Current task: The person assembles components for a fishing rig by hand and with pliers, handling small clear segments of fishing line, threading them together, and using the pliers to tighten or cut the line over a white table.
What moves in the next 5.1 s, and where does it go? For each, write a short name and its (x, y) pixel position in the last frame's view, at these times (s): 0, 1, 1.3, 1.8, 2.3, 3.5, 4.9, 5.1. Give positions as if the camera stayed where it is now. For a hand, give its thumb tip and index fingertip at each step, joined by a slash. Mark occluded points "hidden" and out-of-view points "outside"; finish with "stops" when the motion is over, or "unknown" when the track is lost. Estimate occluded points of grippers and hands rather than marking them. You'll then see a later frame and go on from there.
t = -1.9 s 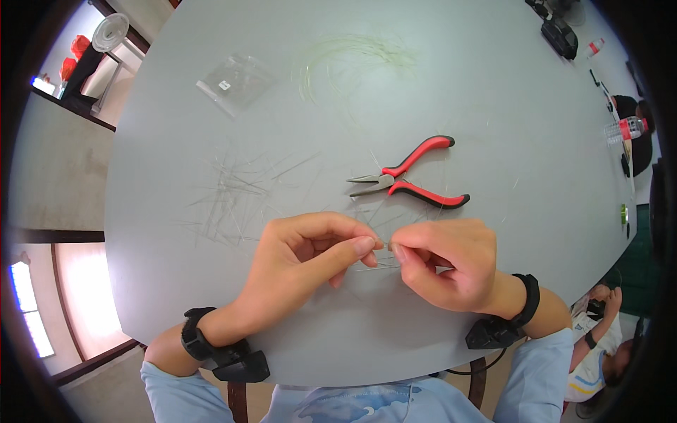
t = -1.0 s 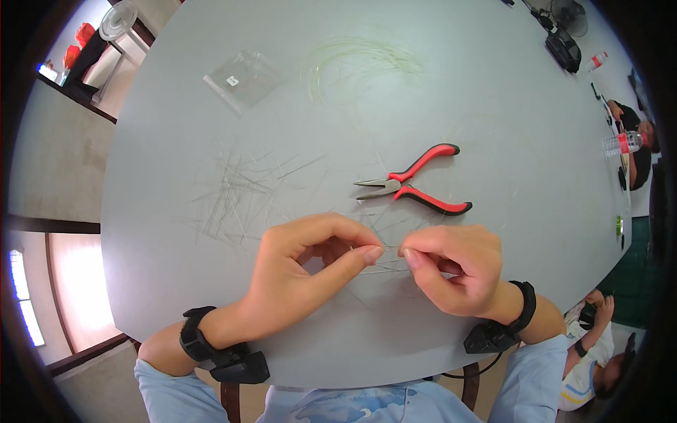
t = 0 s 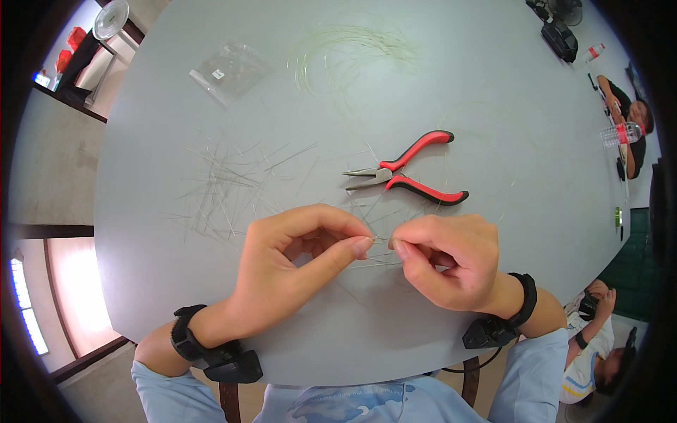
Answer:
clear fishing line segment: (386, 240) (387, 241) (387, 241) (383, 241) (383, 240) (380, 247) (376, 272) (374, 245)
left hand: (358, 247)/(364, 236) (358, 247)/(358, 240) (359, 245)/(358, 239) (360, 246)/(359, 240) (358, 244)/(356, 238) (356, 253)/(361, 246) (358, 288)/(382, 281) (354, 248)/(355, 244)
right hand: (406, 247)/(403, 249) (408, 248)/(402, 249) (407, 249)/(403, 248) (405, 245)/(397, 250) (407, 243)/(397, 250) (401, 246)/(395, 247) (385, 278)/(384, 296) (387, 245)/(384, 266)

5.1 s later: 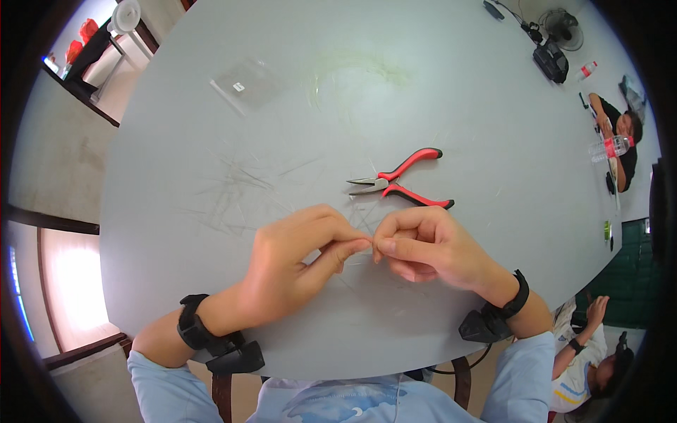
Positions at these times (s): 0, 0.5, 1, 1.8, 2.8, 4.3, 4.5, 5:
red and black pliers: (397, 183) (392, 183) (408, 169) (401, 213) (439, 137) (416, 167) stops
clear fishing line segment: (373, 244) (359, 225) (364, 223) (362, 224) (372, 248) (369, 237) (369, 236) hidden
left hand: (356, 246)/(357, 243) (342, 225)/(345, 231) (346, 222)/(352, 229) (345, 224)/(351, 228) (360, 245)/(358, 253) (354, 238)/(356, 259) (352, 234)/(349, 258) (324, 200)/(315, 231)
right hand: (385, 244)/(382, 263) (403, 184)/(411, 167) (416, 183)/(426, 180) (407, 224)/(424, 221) (446, 143)/(458, 166) (393, 233)/(386, 226) (400, 232)/(388, 229) (408, 97)/(409, 102)

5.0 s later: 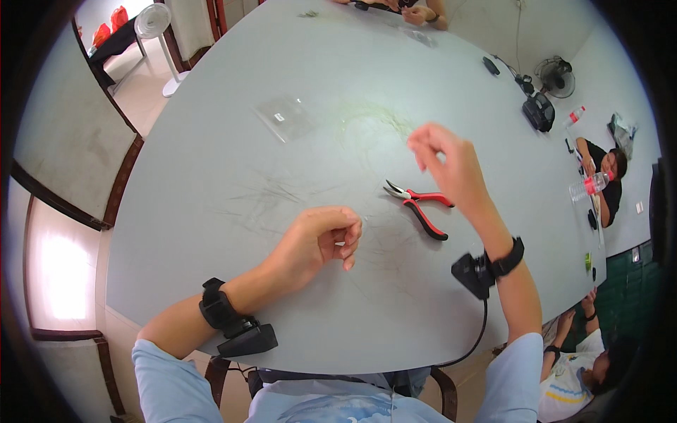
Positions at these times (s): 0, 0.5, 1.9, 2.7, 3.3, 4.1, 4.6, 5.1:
left hand: (353, 216)/(344, 239) (348, 208)/(350, 226) (335, 194)/(342, 194) (340, 197)/(345, 198) (339, 199)/(344, 200) (369, 219)/(380, 221) (364, 218)/(375, 215) (366, 225)/(381, 217)
right hand: (418, 147)/(418, 150) (424, 119)/(430, 123) (481, 198)/(481, 199) (486, 217)/(486, 217) (495, 187)/(499, 187) (462, 186)/(456, 188) (373, 232)/(385, 234) (377, 232)/(381, 231)

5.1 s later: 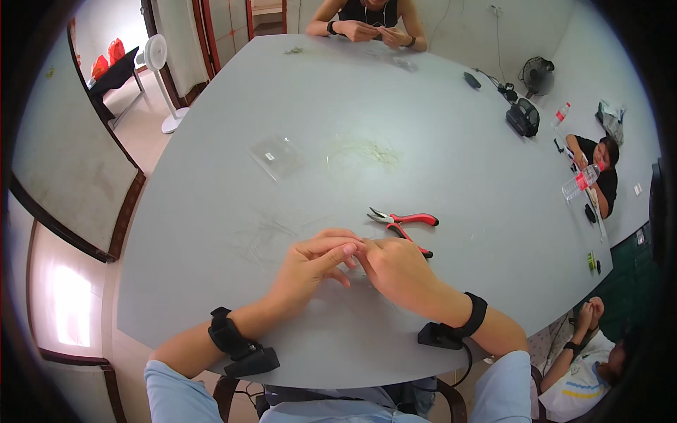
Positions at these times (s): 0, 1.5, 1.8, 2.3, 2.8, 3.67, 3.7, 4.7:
left hand: (349, 249)/(363, 241) (356, 251)/(364, 268) (337, 236)/(341, 256) (347, 247)/(351, 253) (361, 257)/(369, 270) (359, 258)/(365, 266) (359, 259)/(366, 266) (345, 240)/(358, 243)
right hand: (363, 255)/(367, 255) (384, 247)/(371, 227) (377, 238)/(375, 221) (363, 260)/(365, 259) (375, 249)/(374, 245) (363, 245)/(355, 247) (363, 246)/(355, 248) (367, 273)/(368, 274)

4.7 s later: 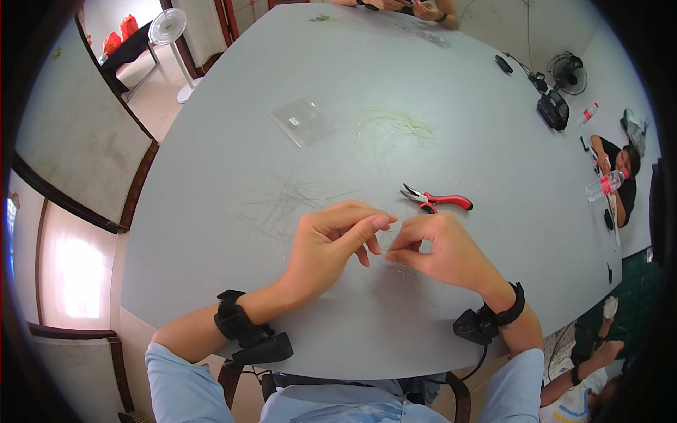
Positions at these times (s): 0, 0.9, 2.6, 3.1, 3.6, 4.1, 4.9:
left hand: (377, 219)/(391, 222) (397, 255)/(404, 257) (399, 256)/(404, 261) (370, 205)/(383, 215) (381, 213)/(386, 218) (377, 208)/(381, 216) (382, 199)/(381, 207)
right hand: (395, 256)/(396, 257) (401, 239)/(396, 234) (407, 233)/(397, 239) (460, 178)/(453, 193) (501, 151)/(491, 155) (502, 167)/(489, 158) (498, 156)/(487, 149)

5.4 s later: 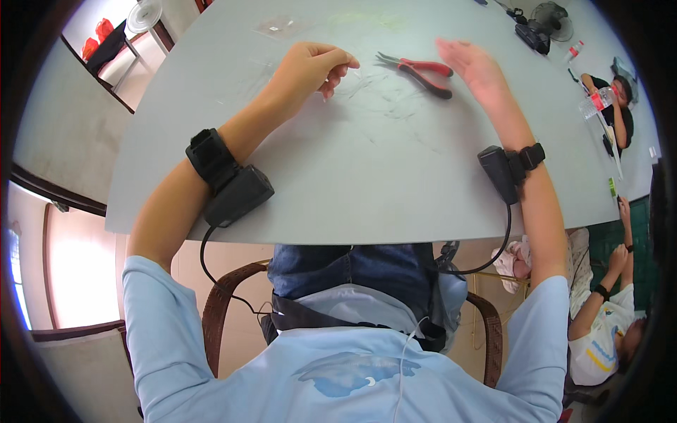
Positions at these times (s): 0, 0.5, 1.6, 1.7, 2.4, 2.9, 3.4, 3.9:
left hand: (350, 59)/(355, 72) (383, 85)/(377, 105) (316, 116)/(322, 104) (314, 115)/(319, 101) (355, 90)/(358, 89) (358, 95)/(367, 91) (373, 107)/(379, 102) (373, 109)/(377, 108)
right hand: (451, 50)/(446, 46) (389, 78)/(377, 63) (381, 92)/(379, 98) (384, 92)/(380, 95) (392, 89)/(390, 91) (399, 93)/(396, 97) (404, 106)/(405, 101) (404, 111)/(405, 104)

